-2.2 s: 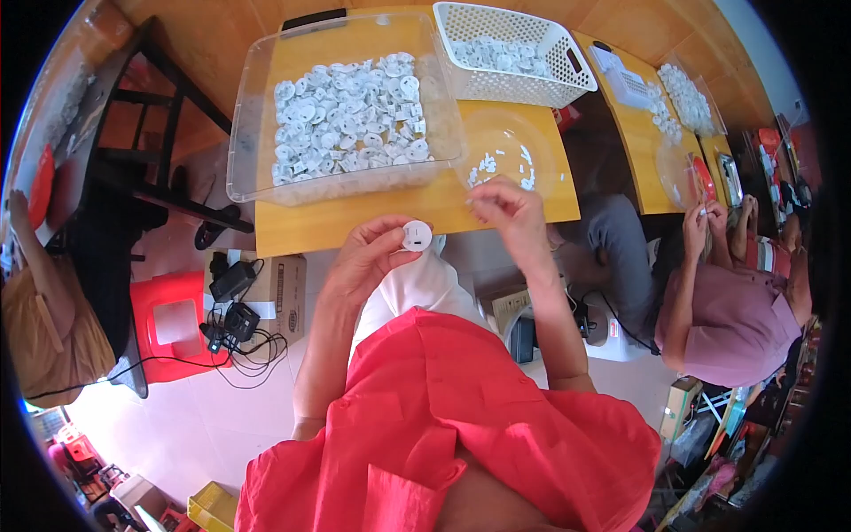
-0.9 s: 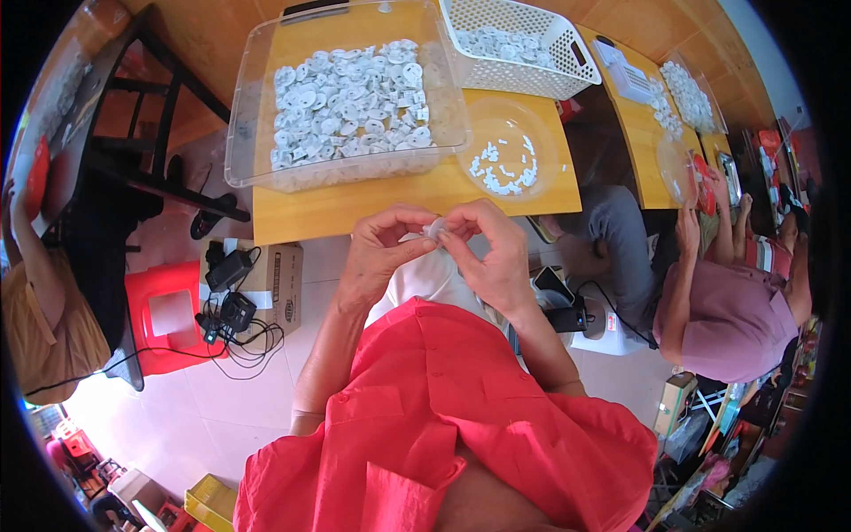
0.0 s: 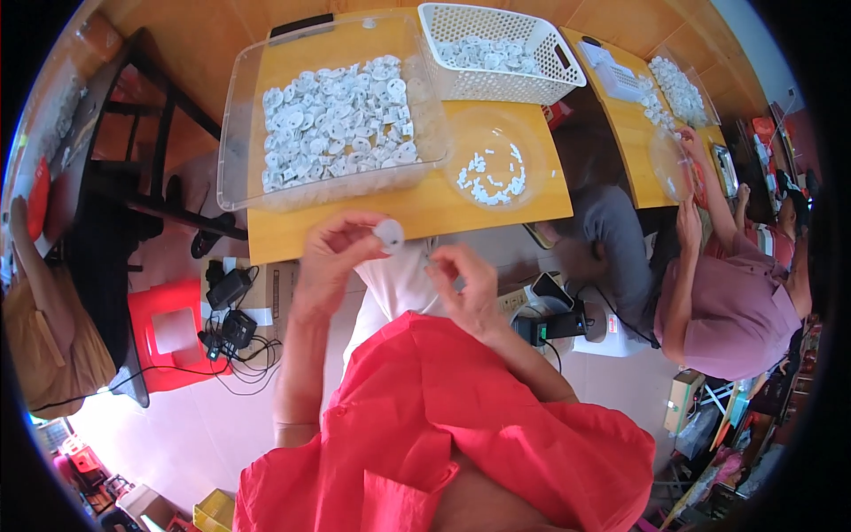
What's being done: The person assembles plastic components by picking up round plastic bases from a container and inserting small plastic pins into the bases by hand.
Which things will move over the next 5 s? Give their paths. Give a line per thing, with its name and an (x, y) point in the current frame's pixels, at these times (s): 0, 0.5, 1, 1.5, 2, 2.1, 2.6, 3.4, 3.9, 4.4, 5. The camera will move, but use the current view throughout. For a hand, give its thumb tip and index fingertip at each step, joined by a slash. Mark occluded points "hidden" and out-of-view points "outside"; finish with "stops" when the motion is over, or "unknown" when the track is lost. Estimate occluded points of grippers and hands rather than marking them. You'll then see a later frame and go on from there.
round white plastic base: hidden hidden hidden hidden (353, 116) (361, 148) (409, 243) (415, 235) (422, 242) (422, 247) (426, 248)
small white plastic pin: hidden hidden hidden hidden hidden hidden (483, 171) (475, 180) (430, 242) hidden hidden
left hand: (381, 241)/(383, 218) (466, 30)/(462, 37) (378, 135)/(384, 124) (371, 143)/(376, 141) (355, 112)/(359, 112) (362, 144)/(367, 139) (408, 237)/(413, 231) (414, 254)/(415, 222) (423, 262)/(423, 231) (425, 264)/(425, 236) (426, 264)/(426, 239)
right hand: (432, 271)/(439, 261) (409, 290)/(414, 291) (410, 287)/(415, 288) (476, 212)/(480, 208) (476, 192)/(480, 191) (479, 185)/(480, 186) (487, 174)/(481, 169) (480, 185)/(476, 178) (442, 244)/(435, 235) (444, 245)/(435, 240) (443, 248)/(435, 230)

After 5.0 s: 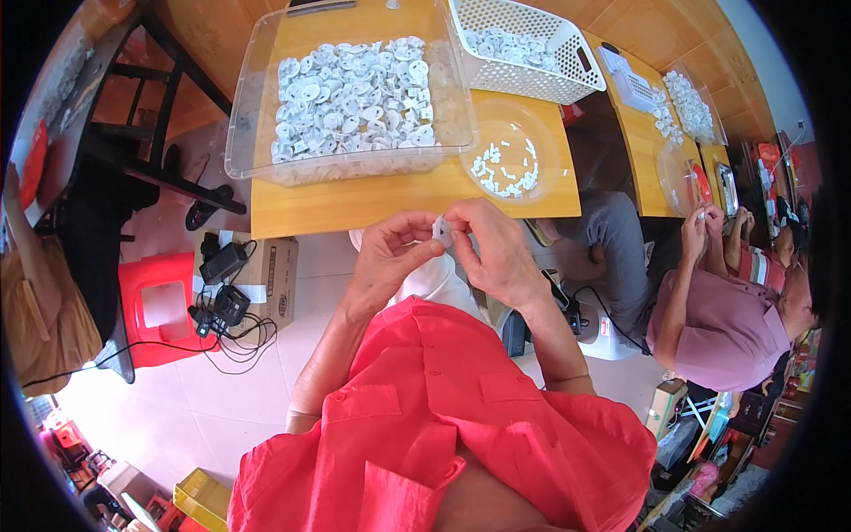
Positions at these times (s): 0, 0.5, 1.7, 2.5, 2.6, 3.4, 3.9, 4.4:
round white plastic base: hidden hidden hidden hidden hidden (409, 228) (414, 230) (434, 220)
small white plastic pin: hidden hidden hidden hidden hidden hidden (493, 171) (457, 216)
left hand: (440, 248)/(441, 222) (432, 238)/(441, 220) (500, 25)/(491, 21) (386, 111)/(393, 107) (386, 104)/(395, 98) (407, 223)/(412, 209) (412, 227)/(418, 212) (435, 242)/(438, 207)
right hand: (459, 232)/(454, 213) (465, 238)/(464, 224) (405, 284)/(400, 277) (440, 261)/(438, 256) (457, 248)/(456, 243) (492, 180)/(495, 177) (500, 169)/(493, 162) (464, 219)/(467, 190)

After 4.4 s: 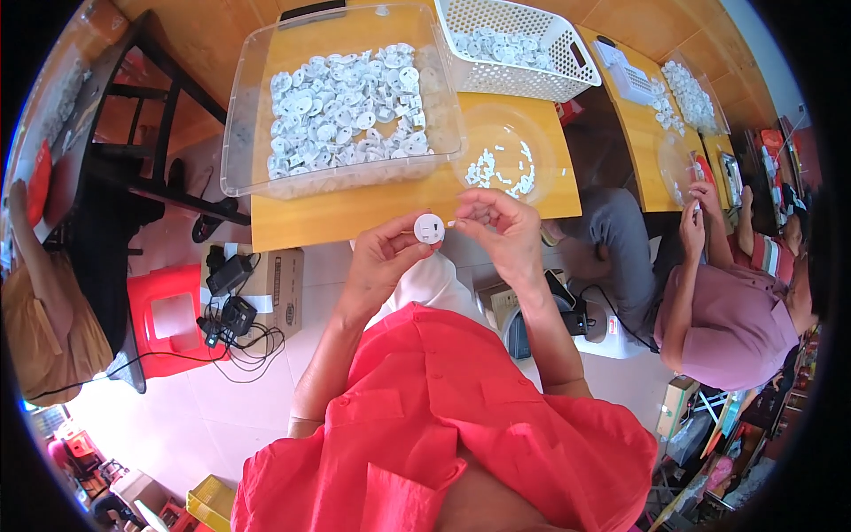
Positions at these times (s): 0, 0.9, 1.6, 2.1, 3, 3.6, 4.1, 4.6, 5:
round white plastic base: (428, 229) (432, 246) (440, 248) stops
left hand: (429, 250)/(431, 216) (435, 262)/(440, 231) (439, 263)/(447, 238) (440, 263)/(449, 240) (440, 266)/(448, 243) stops
right hand: (457, 226)/(460, 197) (444, 245)/(431, 226) (459, 239)/(460, 238) (456, 245)/(461, 241) (453, 248)/(458, 243) (450, 249)/(455, 244) (449, 248)/(454, 244) (451, 250)/(456, 245) (454, 254)/(457, 248)

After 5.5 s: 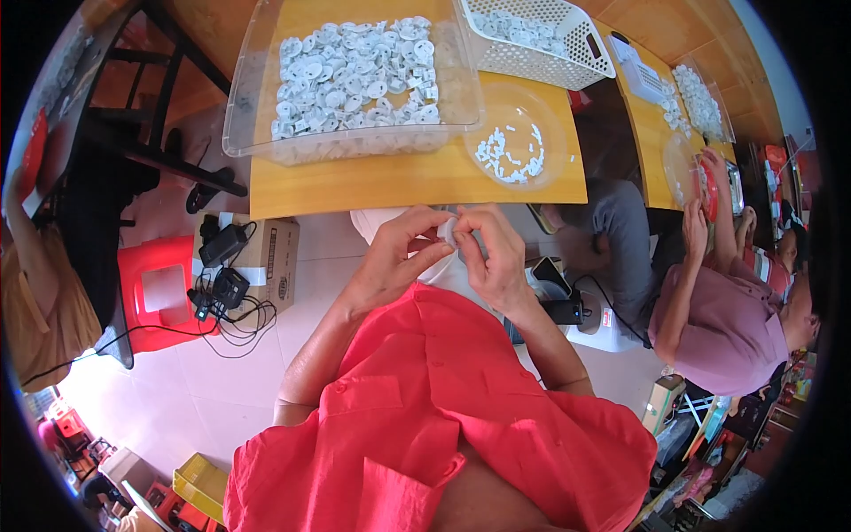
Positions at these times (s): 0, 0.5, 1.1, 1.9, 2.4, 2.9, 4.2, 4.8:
left hand: (446, 248)/(457, 222) (445, 249)/(456, 225) (433, 231)/(442, 208) (445, 28)/(439, 22) (374, 103)/(383, 98) (365, 92)/(369, 87) (399, 230)/(407, 222) (400, 240)/(408, 233)
right hand: (460, 231)/(466, 227) (464, 233)/(470, 227) (465, 225)/(467, 220) (405, 259)/(409, 262) (404, 261)/(408, 263) (511, 181)/(512, 179) (552, 152)/(573, 129) (554, 150)/(559, 129)

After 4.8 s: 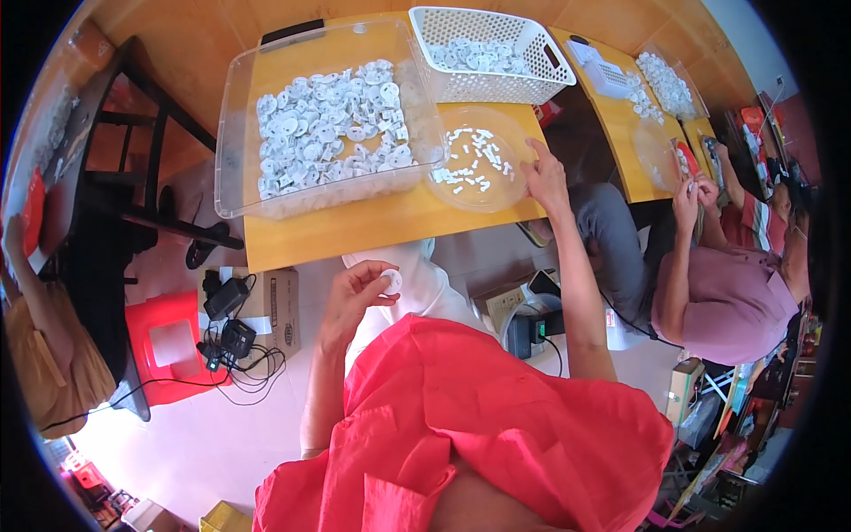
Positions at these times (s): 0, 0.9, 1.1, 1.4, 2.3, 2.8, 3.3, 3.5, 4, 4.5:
round white plastic base: (391, 281) (398, 281) (397, 281) (397, 277) (415, 255) (416, 260) (418, 255) (417, 255) (420, 258) (390, 177)
left hand: (388, 278)/(394, 269) (395, 279)/(402, 270) (395, 277)/(401, 269) (395, 274)/(402, 265) (411, 268)/(414, 240) (418, 278)/(414, 248) (420, 273)/(416, 244) (421, 274)/(416, 244) (422, 276)/(418, 247) (390, 194)/(391, 158)
right hand: (524, 166)/(527, 144) (450, 184)/(453, 179) (460, 178)/(464, 176) (464, 180)/(461, 177) (436, 254)/(434, 246) (433, 261)/(431, 249) (436, 261)/(439, 248) (438, 265)/(441, 254) (434, 261)/(441, 260) (405, 291)/(411, 290)

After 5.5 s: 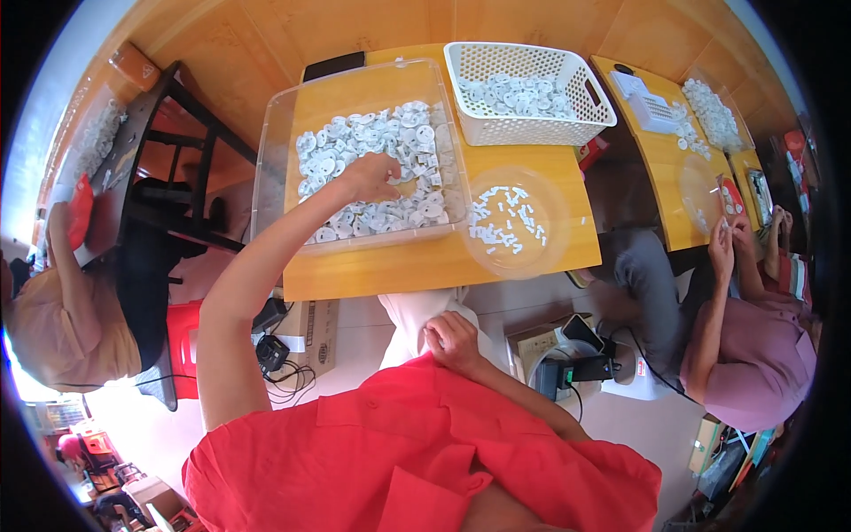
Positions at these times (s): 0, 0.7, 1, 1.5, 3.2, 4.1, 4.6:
round white plastic base: hidden (382, 185) (369, 160) (398, 301) (417, 322) (411, 328) (411, 326)
left hand: (394, 195)/(392, 183) (388, 179)/(383, 175) (369, 149)/(365, 156) (393, 287)/(396, 289) (408, 311)/(411, 313) stops
right hand: (433, 327)/(436, 330) (521, 240)/(521, 239) (516, 221)/(518, 222) (515, 221)/(515, 217) (512, 231)/(512, 219) (522, 243)/(520, 237) (514, 246)/(516, 246)

